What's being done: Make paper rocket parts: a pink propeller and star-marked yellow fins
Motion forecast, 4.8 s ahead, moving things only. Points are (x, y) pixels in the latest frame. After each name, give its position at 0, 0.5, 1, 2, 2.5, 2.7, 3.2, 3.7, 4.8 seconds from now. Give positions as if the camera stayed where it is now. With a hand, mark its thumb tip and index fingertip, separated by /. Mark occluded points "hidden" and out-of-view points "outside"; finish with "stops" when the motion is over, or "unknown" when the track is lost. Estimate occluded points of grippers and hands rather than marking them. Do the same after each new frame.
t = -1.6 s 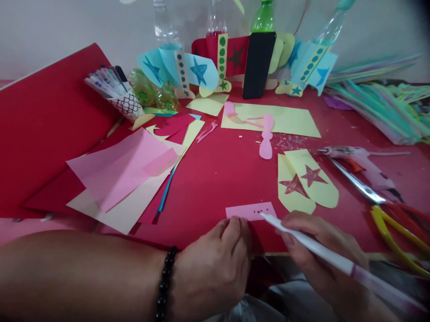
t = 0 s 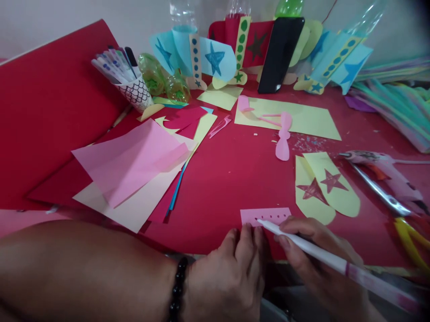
white and pink marker: (329, 259) (323, 259) (320, 257) (318, 256) (316, 255) (315, 253) (316, 251) (324, 253) (323, 252)
left hand: (264, 279)/(267, 250) (261, 277)/(268, 247) (261, 274)/(269, 245) (260, 277)/(265, 250) (260, 277)/(264, 248) (259, 276)/(265, 247) (260, 276)/(265, 247) (260, 277)/(264, 248) (237, 257)/(252, 227)
right hand: (286, 236)/(285, 233) (280, 236)/(279, 233) (280, 235)/(277, 231) (280, 236)/(277, 231) (278, 235)/(277, 230) (279, 234)/(277, 229) stops

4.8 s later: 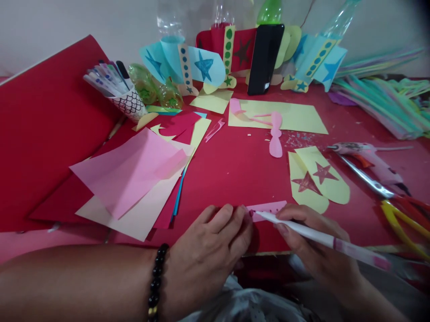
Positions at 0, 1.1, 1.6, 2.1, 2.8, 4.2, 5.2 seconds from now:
white and pink marker: (320, 238) (318, 239) (318, 239) (343, 250) (333, 243) (330, 241) (326, 239)
left hand: (243, 253)/(254, 223) (240, 251)/(255, 223) (241, 250)/(254, 222) (248, 260)/(260, 222) stops
right hand: (281, 225)/(279, 220) (278, 225)/(277, 224) (277, 225)/(276, 222) (296, 228)/(297, 226) (290, 224)/(290, 223) stops

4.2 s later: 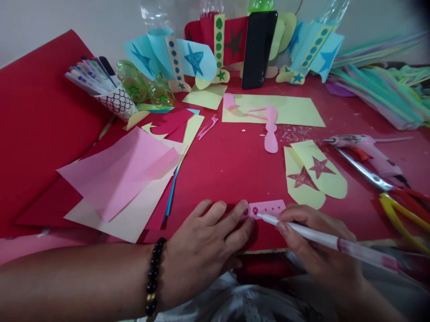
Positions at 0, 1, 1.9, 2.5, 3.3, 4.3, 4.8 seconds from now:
white and pink marker: (325, 239) (321, 236) (358, 247) (341, 242) (344, 245) (334, 236) (336, 238)
left hand: (242, 258)/(254, 220) (242, 259)/(254, 221) (243, 260)/(254, 221) (248, 262)/(263, 220) (252, 264)/(269, 216) stops
right hand: (282, 221)/(281, 220) (283, 220)/(281, 218) (303, 226)/(304, 223) (295, 221)/(296, 220) (296, 223)/(296, 221) (294, 218)/(293, 217) (292, 218)/(292, 218)

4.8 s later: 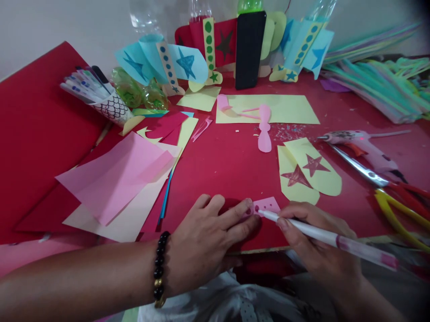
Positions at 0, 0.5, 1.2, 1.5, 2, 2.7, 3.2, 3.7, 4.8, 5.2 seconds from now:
white and pink marker: (325, 236) (323, 236) (320, 235) (321, 235) (320, 235) (350, 230) (359, 232) (361, 238) (339, 233) (334, 232)
left hand: (246, 261)/(259, 217) (248, 262)/(259, 217) (246, 260)/(259, 218) (246, 261)/(259, 217) (245, 260)/(258, 218) (240, 266)/(259, 220) (274, 278)/(269, 229) (264, 263)/(272, 218) stops
right hand: (283, 218)/(283, 218) (281, 218)/(280, 219) (281, 218)/(281, 219) (281, 218)/(280, 218) (281, 218)/(280, 218) (301, 215)/(299, 212) (305, 216)/(304, 215) (304, 219)/(305, 216) (294, 216)/(294, 216) (290, 216)/(290, 217)

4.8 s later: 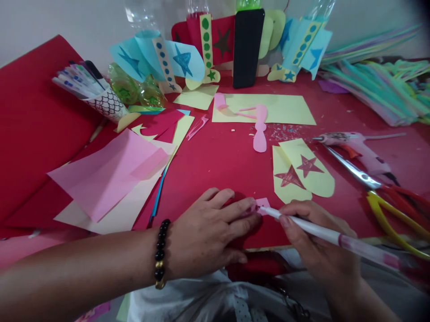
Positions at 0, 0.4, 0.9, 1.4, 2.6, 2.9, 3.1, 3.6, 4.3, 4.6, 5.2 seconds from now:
white and pink marker: (327, 234) (322, 233) (323, 234) (324, 234) (333, 235) (337, 234) (334, 233) stops
left hand: (251, 260)/(263, 216) (252, 261)/(263, 217) (252, 262)/(262, 218) (252, 262)/(262, 218) (258, 264)/(267, 216) stops

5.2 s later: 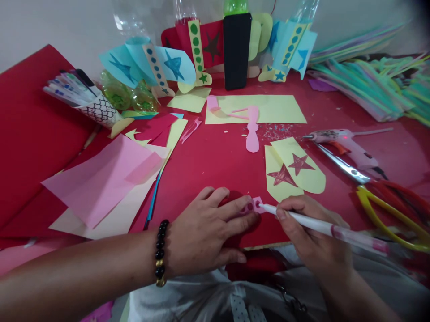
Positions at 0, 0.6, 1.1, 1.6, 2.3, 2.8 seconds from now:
white and pink marker: (321, 226) (323, 226) (323, 225) (328, 229) (250, 169) (240, 172)
left hand: (253, 263)/(260, 216) (252, 263)/(261, 215) (252, 263)/(260, 217) (201, 192)/(202, 183) (225, 255)/(228, 226) (225, 242)/(227, 215)
right hand: (282, 210)/(282, 214) (280, 209)/(281, 214) (281, 211)/(282, 213) (291, 211)/(295, 195) (255, 166)/(238, 159) (331, 184)/(315, 164)

